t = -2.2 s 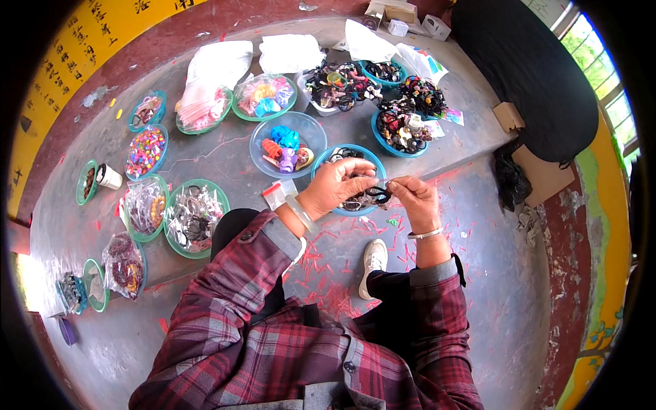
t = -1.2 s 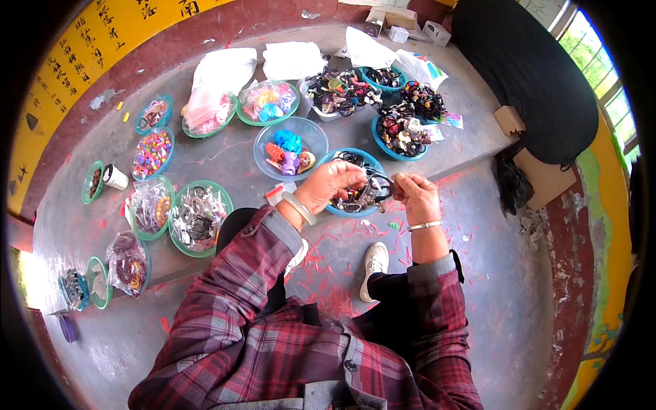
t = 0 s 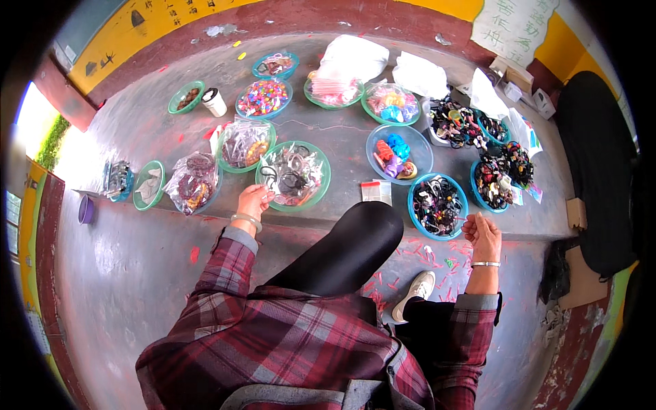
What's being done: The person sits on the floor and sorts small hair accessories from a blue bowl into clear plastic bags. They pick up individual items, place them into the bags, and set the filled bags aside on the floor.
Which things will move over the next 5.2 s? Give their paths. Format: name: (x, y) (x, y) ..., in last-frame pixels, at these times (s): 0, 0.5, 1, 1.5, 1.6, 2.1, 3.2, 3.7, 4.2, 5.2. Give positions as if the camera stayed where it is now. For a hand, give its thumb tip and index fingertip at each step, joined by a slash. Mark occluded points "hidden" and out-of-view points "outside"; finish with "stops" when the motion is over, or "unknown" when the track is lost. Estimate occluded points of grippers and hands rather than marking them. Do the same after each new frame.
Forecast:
stack of clear bags with red strips: (376, 193) (376, 193) (376, 193) (376, 193) (376, 193) (377, 196) (457, 197) (459, 207) stops
left hand: (267, 186)/(267, 185) (268, 181)/(268, 181) (339, 196)/(339, 202) (363, 200)/(355, 203) (368, 198)/(361, 201) (363, 194)/(358, 192) (448, 195)/(453, 190) (454, 205)/(458, 202) (451, 205)/(454, 203) (448, 204)/(453, 203)
right hand: (480, 213)/(471, 218) (470, 210)/(462, 216) (458, 218)/(450, 223) (459, 221)/(451, 226) (459, 222)/(452, 226) (454, 220)/(448, 224) (456, 218)/(457, 219) (463, 209)/(464, 210) (463, 211)/(465, 211) (459, 213)/(467, 206)

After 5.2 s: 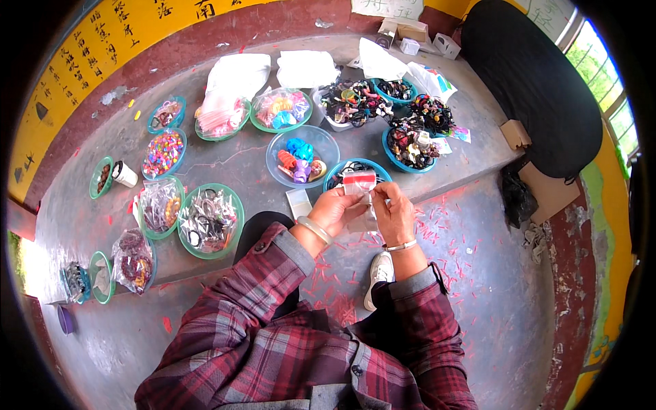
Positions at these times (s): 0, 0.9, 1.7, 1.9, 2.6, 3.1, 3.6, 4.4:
stack of clear bags with red strips: (360, 199) (365, 212) (295, 204) (299, 205) (293, 205) stops
single clear bag with red strip: hidden hidden (381, 195) (381, 197) (362, 201) stops
left hand: (359, 193)/(365, 188) (366, 214)/(373, 205) (296, 208)/(292, 203) (292, 200)/(290, 195) (351, 190)/(356, 190) (358, 201)/(362, 202) (354, 192)/(357, 193) (361, 207)/(360, 206)
right hand: (373, 197)/(379, 187) (396, 186)/(394, 186) (401, 183)/(397, 184) (400, 185)/(396, 186) (370, 208)/(367, 209) (370, 211)/(369, 212) (367, 211)/(366, 211) (368, 214)/(371, 212)

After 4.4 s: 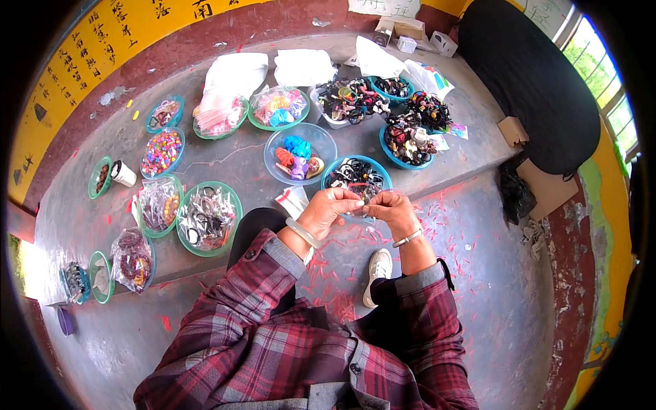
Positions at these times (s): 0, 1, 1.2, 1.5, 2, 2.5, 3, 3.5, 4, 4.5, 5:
single clear bag with red strip: (361, 200) (364, 195) (362, 192) (368, 193) (364, 199) (360, 201) (351, 201) (329, 157) (319, 151) (323, 155) (329, 153)
left hand: (358, 202)/(358, 201) (353, 198)/(357, 197) (351, 197)/(354, 196) (353, 200)/(354, 202) (353, 208)/(355, 207) (355, 205)/(359, 200) (346, 202)/(352, 205) (331, 151)/(335, 151) (318, 147)/(324, 147) (324, 149)/(329, 152) (328, 148)/(334, 151)
right hand: (366, 209)/(368, 208) (371, 202)/(366, 202) (368, 204)/(366, 199) (382, 195)/(385, 180) (371, 206)/(370, 196) (365, 209)/(365, 203) (352, 212)/(354, 208) (394, 168)/(395, 156) (357, 191)/(359, 188) (340, 181)/(340, 176) (384, 164)/(379, 155)

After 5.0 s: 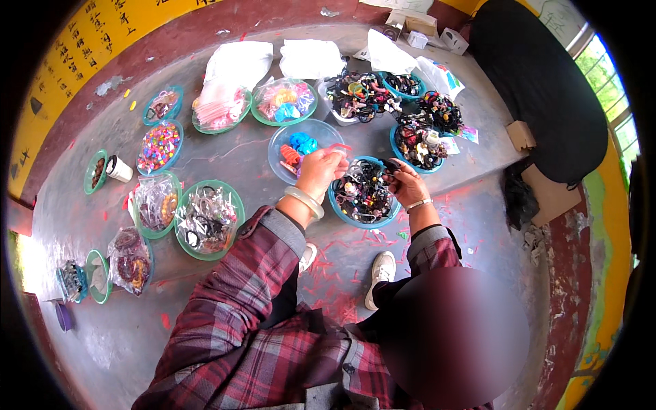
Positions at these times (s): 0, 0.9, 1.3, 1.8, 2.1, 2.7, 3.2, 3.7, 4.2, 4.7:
single clear bag with red strip: (340, 158) (344, 160) (345, 162) (344, 162) (348, 163) (347, 162) (351, 167) (361, 186) (367, 193) (367, 191)
hair tie with yellow and purple ornament: hidden hidden hidden hidden (366, 185) (382, 180) (381, 178) (386, 180) (379, 180) (377, 184)
left hand: (341, 152)/(346, 155) (343, 154)/(348, 157) (345, 155)/(350, 159) (342, 155)/(347, 159) (346, 155)/(351, 159) (347, 155)/(351, 159) (350, 158)/(354, 161) (368, 179)/(367, 187) (373, 185)/(376, 192) (370, 175)/(376, 185)
right hand: (397, 170)/(391, 160) (388, 196)/(390, 181) (365, 193)/(358, 185) (354, 189)/(355, 185) (366, 182)/(364, 181) (392, 166)/(387, 165) (385, 175)/(384, 169) (393, 175)/(390, 169) (386, 178)/(385, 167) (391, 180)/(387, 175)

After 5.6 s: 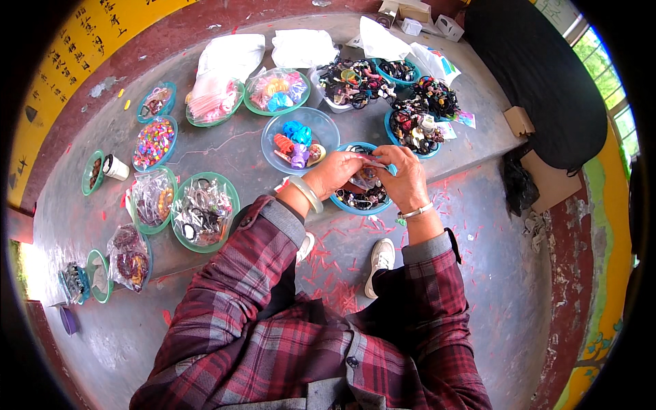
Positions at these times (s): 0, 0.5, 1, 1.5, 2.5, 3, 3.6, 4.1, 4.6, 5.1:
left hand: (364, 158)/(376, 164) (364, 154)/(377, 160) (367, 159)/(378, 167) (359, 149)/(373, 155) (362, 152)/(375, 156) (368, 158)/(380, 165) (362, 151)/(376, 158) (358, 145)/(373, 152) (366, 155)/(374, 157) (361, 149)/(369, 150)
right hand: (377, 168)/(378, 153) (385, 168)/(385, 152) (388, 172)/(385, 165) (392, 162)/(389, 150) (380, 170)/(378, 156) (380, 173)/(379, 166) (389, 166)/(388, 152) (379, 163)/(378, 163) (384, 160)/(381, 162) (386, 158)/(381, 164)

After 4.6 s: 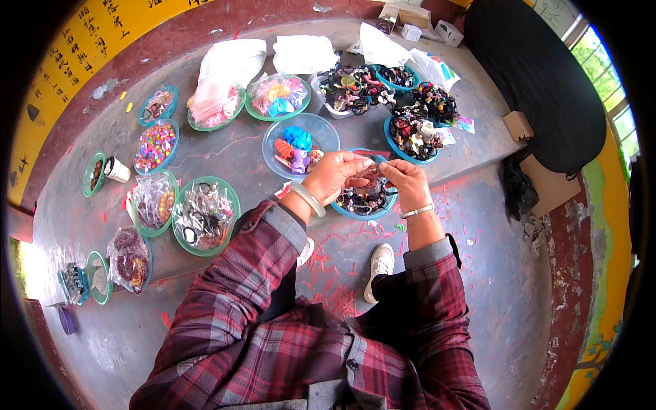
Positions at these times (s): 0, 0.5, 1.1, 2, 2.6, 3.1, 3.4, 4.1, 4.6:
left hand: (366, 161)/(373, 163) (360, 155)/(368, 156) (362, 159)/(371, 162) (369, 177)/(375, 174) stops
right hand: (383, 166)/(380, 167) (385, 164)/(380, 170) (382, 166)/(381, 162) (377, 174)/(376, 169) stops

